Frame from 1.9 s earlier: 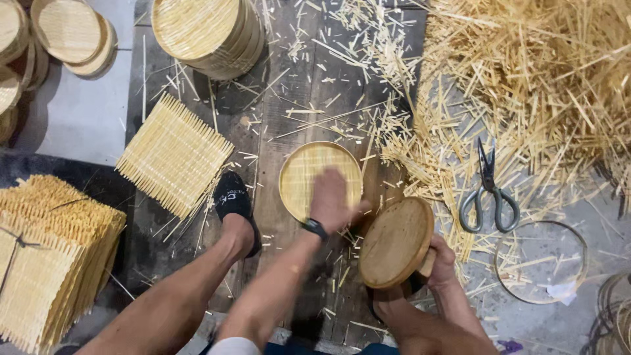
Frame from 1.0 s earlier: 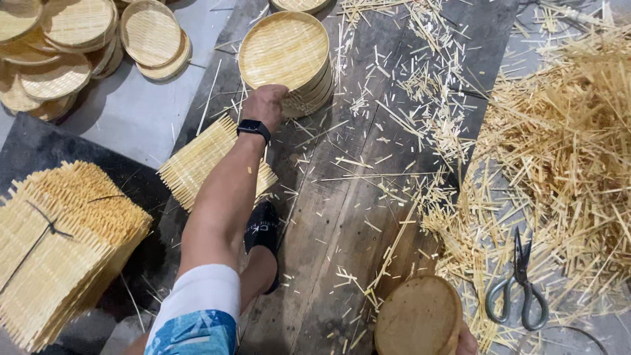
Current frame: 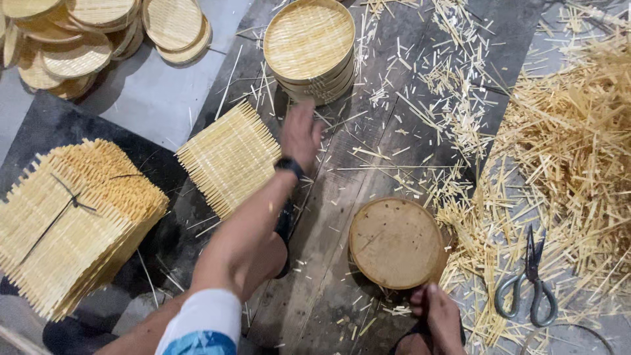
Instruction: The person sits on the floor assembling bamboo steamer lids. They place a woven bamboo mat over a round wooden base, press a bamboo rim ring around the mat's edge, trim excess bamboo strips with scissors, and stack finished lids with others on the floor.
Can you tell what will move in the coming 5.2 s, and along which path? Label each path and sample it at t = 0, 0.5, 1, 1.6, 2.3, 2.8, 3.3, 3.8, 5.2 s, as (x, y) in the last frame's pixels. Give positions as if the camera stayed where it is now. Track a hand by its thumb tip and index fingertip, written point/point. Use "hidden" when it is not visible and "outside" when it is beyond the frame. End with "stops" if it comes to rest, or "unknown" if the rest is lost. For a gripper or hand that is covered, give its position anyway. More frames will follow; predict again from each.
woven bamboo mat: (229, 158) (229, 158) (229, 158) (234, 151) (350, 176) (390, 237) (367, 231) (405, 242) (405, 242)
bamboo rim ring: (570, 345) (570, 345) (570, 345) (570, 345) (570, 345) (570, 345) outside outside (477, 288)
left hand: (319, 126)/(310, 105) (304, 91)/(310, 84) (292, 135)/(288, 103) (254, 193)/(241, 180) (320, 215)/(323, 211) (350, 223)/(339, 210) (329, 219)/(317, 200) (411, 218)/(408, 204) (380, 176)/(399, 189)
right hand: (432, 287)/(420, 291) (422, 303)/(414, 303) (423, 295)/(415, 298) (420, 288)/(415, 289) (457, 268)/(437, 263) (430, 255)/(432, 254) (506, 323)/(522, 328) outside (576, 238)/(526, 239)

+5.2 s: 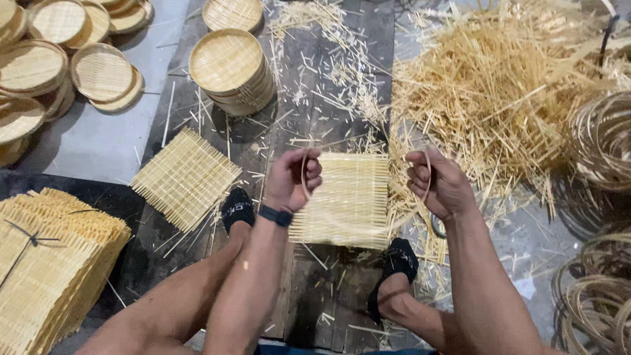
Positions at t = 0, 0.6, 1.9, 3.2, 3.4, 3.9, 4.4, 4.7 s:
woven bamboo mat: (341, 199) (341, 199) (341, 199) (355, 204) (351, 205) (351, 206) (350, 206) (342, 211)
bamboo rim ring: (366, 177) (351, 160) (341, 203) (357, 207) (355, 204) (355, 206) (354, 201) (345, 201)
left hand: (301, 147)/(318, 152) (291, 150)/(294, 164) (302, 200)/(298, 197) (332, 181)/(333, 175) (331, 183)/(331, 178) (331, 182)/(332, 178) (335, 177)/(336, 175) (337, 174)/(330, 182)
right hand: (432, 145)/(408, 159) (409, 175)/(395, 185) (374, 203)/(379, 199) (318, 251)/(329, 208) (318, 263)/(323, 219) (318, 257)/(318, 223) (339, 201)/(340, 187) (350, 176)/(350, 180)

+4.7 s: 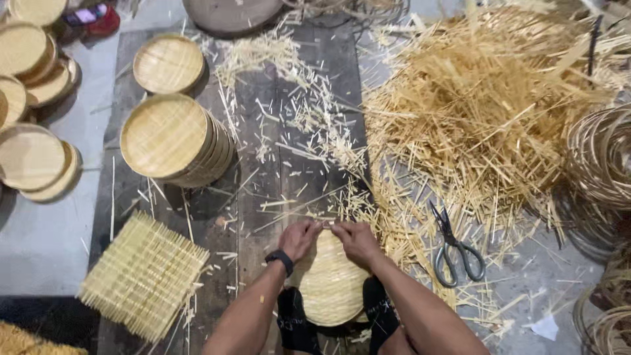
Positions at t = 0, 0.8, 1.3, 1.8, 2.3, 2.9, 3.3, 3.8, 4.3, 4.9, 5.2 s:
round wooden base: hidden hidden (318, 267) (332, 266) (330, 265) (341, 269) (343, 274) (340, 272) (347, 277) (349, 281) (344, 281)
woven bamboo mat: (331, 276) (326, 268) (318, 270) (331, 270) (329, 269) (341, 271) (342, 276) (339, 275) (344, 278) stops
bamboo rim ring: (331, 276) (326, 267) (318, 270) (330, 270) (329, 269) (341, 271) (342, 276) (339, 275) (344, 278) stops
metal scissors: (453, 245) (453, 245) (444, 238) (447, 268) (393, 267) (393, 254) (380, 248) (382, 246) (390, 250) (383, 252) (378, 248)
left hand: (319, 224)/(314, 230) (332, 243)/(313, 221) (318, 317)/(304, 277) (342, 288)/(316, 242) (345, 288)/(324, 240) (362, 286)/(335, 244) (358, 294)/(346, 249) (350, 304)/(352, 255) (370, 288)/(342, 251) (369, 303)/(357, 257) (358, 308)/(360, 266)
right hand: (333, 227)/(334, 230) (400, 228)/(378, 221) (441, 266)/(460, 249) (430, 282)/(434, 288) (383, 277)/(394, 291) (397, 266)/(414, 255) (397, 259)/(411, 254) (394, 252)/(405, 247) (405, 258)/(413, 248) (395, 254)/(406, 249) (390, 261)/(406, 243)

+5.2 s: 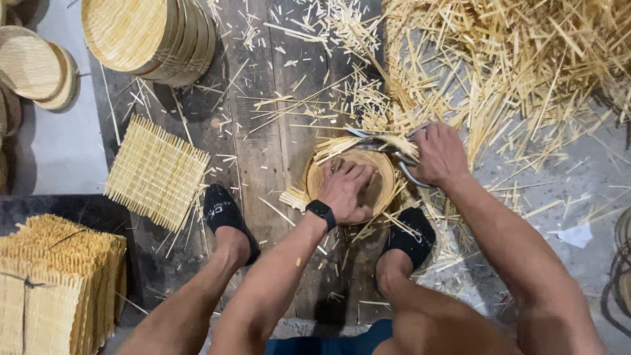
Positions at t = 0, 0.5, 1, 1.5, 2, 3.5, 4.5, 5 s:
metal scissors: (396, 150) (391, 150) (400, 151) (410, 149) (403, 152) (470, 143) (463, 132) (463, 132)
left hand: (366, 210)/(370, 168) (380, 193)/(352, 151) (364, 216)/(374, 167) (378, 192)/(349, 149) (371, 205)/(364, 157) (331, 148)/(322, 135) (323, 165)/(319, 164) (319, 166)/(312, 157)
right hand: (409, 164)/(431, 144) (402, 165)/(423, 143) (420, 156)/(430, 146) (423, 157)/(437, 152) (417, 164)/(433, 151) (461, 157)/(484, 159) (392, 197)/(392, 199) (395, 192)/(393, 196)

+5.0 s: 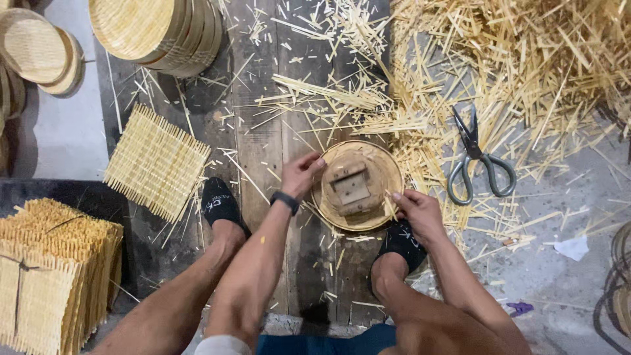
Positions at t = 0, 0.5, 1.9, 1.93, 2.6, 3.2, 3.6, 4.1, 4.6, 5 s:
round wooden base: (357, 184) (353, 177) (474, 188) (475, 189) (480, 184) (470, 170) (351, 157) (344, 156) (344, 156) hidden
woven bamboo mat: (357, 185) (353, 178) (315, 169) (315, 168) outside outside stops
woven bamboo mat: (157, 162) (157, 162) (157, 162) (157, 162) (157, 162) (157, 162) (157, 162) (156, 149) (123, 115) (338, 160)
bamboo rim ring: (357, 185) (353, 177) (316, 169) (317, 168) outside hidden hidden hidden hidden hidden
left hand: (319, 166)/(313, 156) (339, 207)/(343, 204) (354, 200)/(350, 181) (352, 201)/(350, 183) (164, 52)/(165, 37) (210, 50)/(186, 26) (314, 142)/(313, 132) (203, 175)/(188, 170) (151, 154)/(152, 151) (336, 217)/(328, 185)
right hand: (394, 196)/(392, 199) (384, 203)/(380, 205) (453, 195)/(506, 167) (453, 195)/(507, 167) (462, 192)/(514, 165) (465, 177)/(500, 152) (393, 158)/(391, 149) (397, 201)/(397, 199) (425, 164)/(417, 166) (384, 163)/(390, 158)

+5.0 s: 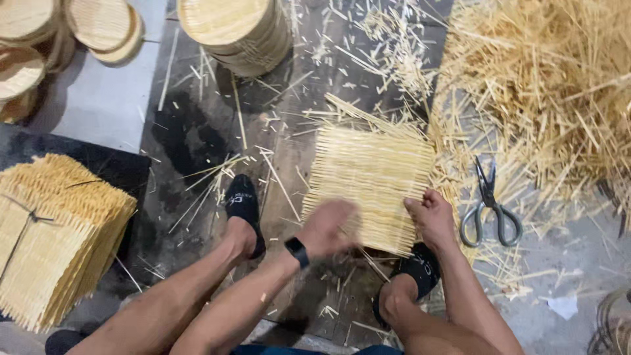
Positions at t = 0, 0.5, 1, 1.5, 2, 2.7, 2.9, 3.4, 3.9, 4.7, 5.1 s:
woven bamboo mat: (369, 187) (370, 202) (352, 208) (364, 200) stops
bamboo rim ring: hidden hidden outside outside outside outside (577, 329) (445, 290) (410, 276) (367, 187) (367, 190)
left hand: (356, 240)/(355, 209) (302, 194)/(299, 194) (289, 190)/(272, 171) (285, 185)/(261, 163) (260, 172)/(231, 160) (369, 211)/(373, 188) (478, 234)/(500, 236) (400, 181)/(417, 196) (371, 157)/(377, 198) (307, 146)/(318, 152) (324, 177)/(321, 169)
right hand: (405, 200)/(410, 196) (400, 215)/(414, 204) outside (621, 283)/(603, 284) outside outside outside/(606, 331) (407, 225)/(418, 203) (379, 210)/(387, 198) (436, 179)/(429, 176) (411, 191)/(418, 181)

